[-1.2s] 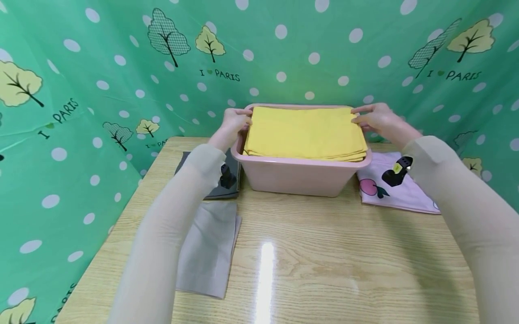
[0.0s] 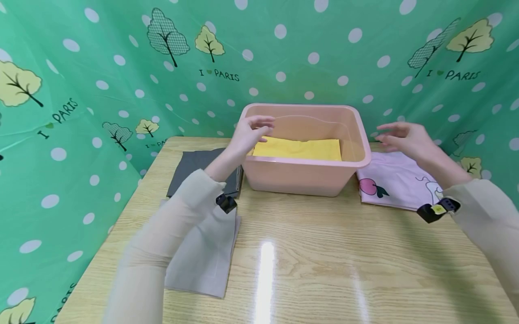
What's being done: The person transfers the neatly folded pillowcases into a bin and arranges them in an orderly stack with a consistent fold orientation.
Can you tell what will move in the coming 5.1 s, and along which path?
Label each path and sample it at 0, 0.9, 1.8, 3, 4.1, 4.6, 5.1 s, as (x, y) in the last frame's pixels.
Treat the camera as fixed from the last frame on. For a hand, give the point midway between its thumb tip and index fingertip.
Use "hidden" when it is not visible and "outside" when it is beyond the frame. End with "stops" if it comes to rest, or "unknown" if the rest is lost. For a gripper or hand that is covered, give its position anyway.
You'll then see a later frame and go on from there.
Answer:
left hand: (270, 122) (301, 154) (329, 185) (358, 206) (367, 198) (367, 194) (368, 189)
right hand: (379, 131) (396, 150) (416, 167) (421, 181) (431, 181) (434, 178) unknown

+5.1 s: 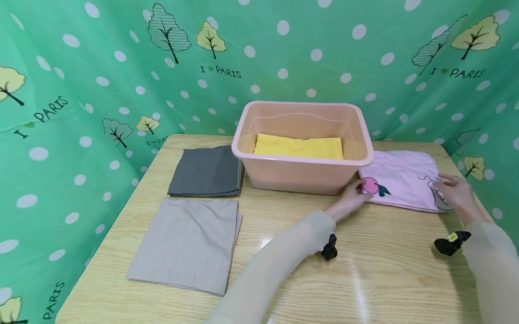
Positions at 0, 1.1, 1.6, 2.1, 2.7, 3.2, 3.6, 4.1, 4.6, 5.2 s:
folded pink pillowcase with peach print: (403, 180) (403, 186) (406, 189) (408, 193) (415, 197) (420, 203) (423, 211) (418, 219) (408, 224) (388, 225)
left hand: (370, 188) (370, 191) (369, 194) (372, 196) (377, 200) (377, 208) (377, 217) (369, 225) (357, 229) (338, 227)

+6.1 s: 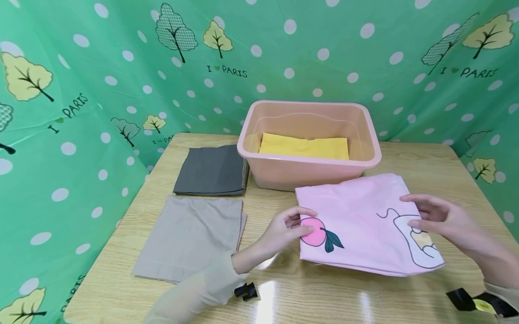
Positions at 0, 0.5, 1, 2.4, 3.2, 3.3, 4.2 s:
folded pink pillowcase with peach print: (362, 223) (345, 221) (330, 219) (320, 195) (321, 169) (320, 167) (319, 150)
left hand: (314, 224) (299, 223) (285, 226) (271, 206) (272, 171) (272, 168) (272, 148)
right hand: (403, 212) (386, 210) (372, 210) (367, 193) (366, 165) (365, 162) (362, 140)

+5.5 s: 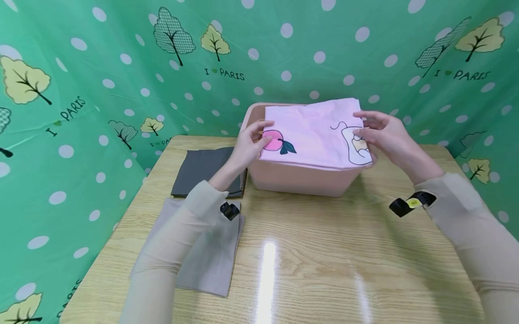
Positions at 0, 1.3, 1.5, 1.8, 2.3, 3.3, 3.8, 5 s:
folded pink pillowcase with peach print: (315, 135) (311, 127) (309, 129) (308, 129) (297, 149) stops
left hand: (269, 128) (270, 121) (269, 122) (269, 122) (263, 125) (259, 143) (248, 160) (209, 189)
right hand: (352, 121) (345, 113) (344, 114) (342, 114) (344, 119) (332, 144) (320, 159) (282, 189)

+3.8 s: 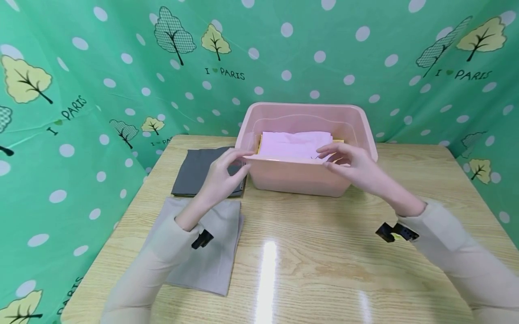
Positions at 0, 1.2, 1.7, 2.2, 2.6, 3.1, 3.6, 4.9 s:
folded light grey pillowcase: (201, 255) (201, 255) (201, 255) (201, 255) (201, 255) (201, 255) (201, 255) (203, 240)
left hand: (248, 159) (209, 188) (195, 192) (180, 198) (173, 204) (162, 211) (152, 219) (154, 229)
right hand: (320, 159) (281, 188) (271, 195) (262, 204) (256, 209) (249, 215) (243, 220) (233, 231)

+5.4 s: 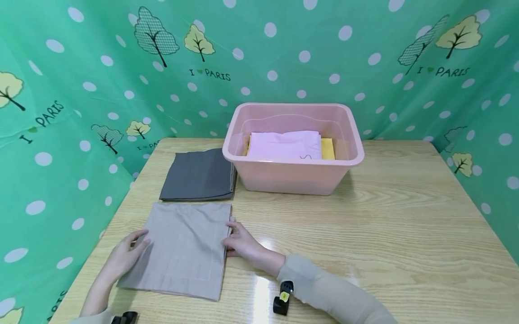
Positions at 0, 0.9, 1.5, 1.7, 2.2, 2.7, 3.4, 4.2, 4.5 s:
folded light grey pillowcase: (182, 249) (184, 254) (189, 249) (193, 245) (201, 239) (212, 236) (227, 234) (247, 231) (255, 231)
left hand: (141, 236) (142, 239) (145, 232) (147, 230) (155, 226) (167, 223) (184, 219) (205, 216) (213, 215)
right hand: (220, 234) (220, 234) (224, 227) (227, 224) (237, 217) (246, 215) (261, 212) (282, 210) (291, 210)

